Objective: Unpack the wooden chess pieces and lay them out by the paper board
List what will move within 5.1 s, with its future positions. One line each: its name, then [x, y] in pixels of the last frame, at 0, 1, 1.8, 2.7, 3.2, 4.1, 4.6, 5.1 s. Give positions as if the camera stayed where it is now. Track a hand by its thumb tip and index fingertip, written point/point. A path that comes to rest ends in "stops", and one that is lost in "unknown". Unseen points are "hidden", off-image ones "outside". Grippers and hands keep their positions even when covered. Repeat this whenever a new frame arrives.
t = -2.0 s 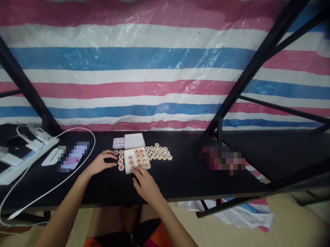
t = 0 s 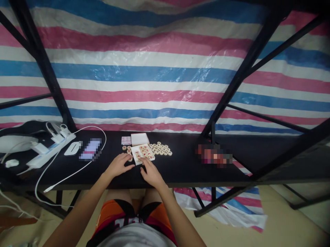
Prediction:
left hand: [134, 165]/[134, 158] [138, 157]/[138, 158] [123, 155]/[123, 154] [124, 159]/[126, 155] [126, 161]/[129, 156] [129, 162]/[129, 159] [137, 159]/[138, 158] [143, 158]/[140, 157]
right hand: [143, 167]/[139, 158] [149, 163]/[145, 160] [149, 163]/[145, 160] [147, 163]/[143, 161] stops

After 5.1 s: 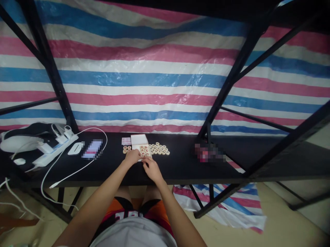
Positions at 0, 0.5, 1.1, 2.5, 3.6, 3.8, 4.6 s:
round wooden chess piece: hidden [141, 155] [124, 157] [125, 156] stops
left hand: [143, 157]/[141, 157] [144, 158]/[144, 156] [124, 157]/[124, 158] [126, 161]/[128, 159] [131, 163]/[134, 163] [139, 165]/[141, 164] [138, 165]/[139, 157]
right hand: [145, 163]/[140, 162] [146, 162]/[142, 162] [146, 162]/[142, 162] [146, 162]/[142, 162] [145, 164]/[140, 158] [145, 164]/[141, 157] [145, 165]/[140, 155]

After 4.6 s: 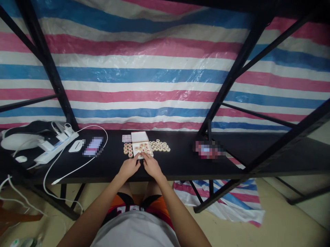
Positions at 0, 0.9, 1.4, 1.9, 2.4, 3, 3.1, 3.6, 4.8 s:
round wooden chess piece: hidden hidden [143, 151] [126, 152] stops
left hand: [139, 162]/[139, 153] [144, 153]/[141, 154] [145, 154]/[144, 153] [129, 152]/[129, 152] [126, 155]/[127, 155] [128, 159]/[127, 160] [127, 158]/[126, 159] [127, 158]/[127, 158] [131, 161]/[134, 162]

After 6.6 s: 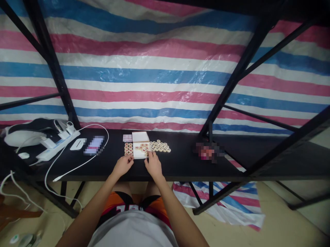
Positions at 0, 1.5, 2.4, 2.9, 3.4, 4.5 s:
right hand: [148, 159]/[147, 154] [148, 159]/[148, 154] [147, 159]/[146, 155] [143, 162]/[139, 153] [143, 162]/[139, 154] [143, 162]/[140, 158]

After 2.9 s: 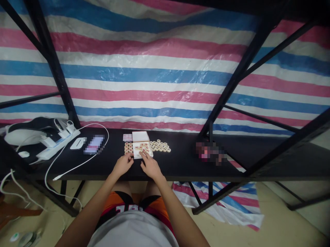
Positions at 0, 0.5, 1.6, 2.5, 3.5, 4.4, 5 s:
left hand: [132, 159]/[135, 157] [132, 159]/[134, 157] [132, 160]/[135, 158] [135, 162]/[139, 160] [138, 155]/[140, 153] [123, 156]/[125, 155] [121, 157]/[123, 151]
right hand: [143, 162]/[140, 152] [143, 162]/[139, 154] [143, 161]/[140, 157] [144, 162]/[140, 157] [144, 160]/[141, 155] [150, 159]/[146, 157] [151, 161]/[149, 155]

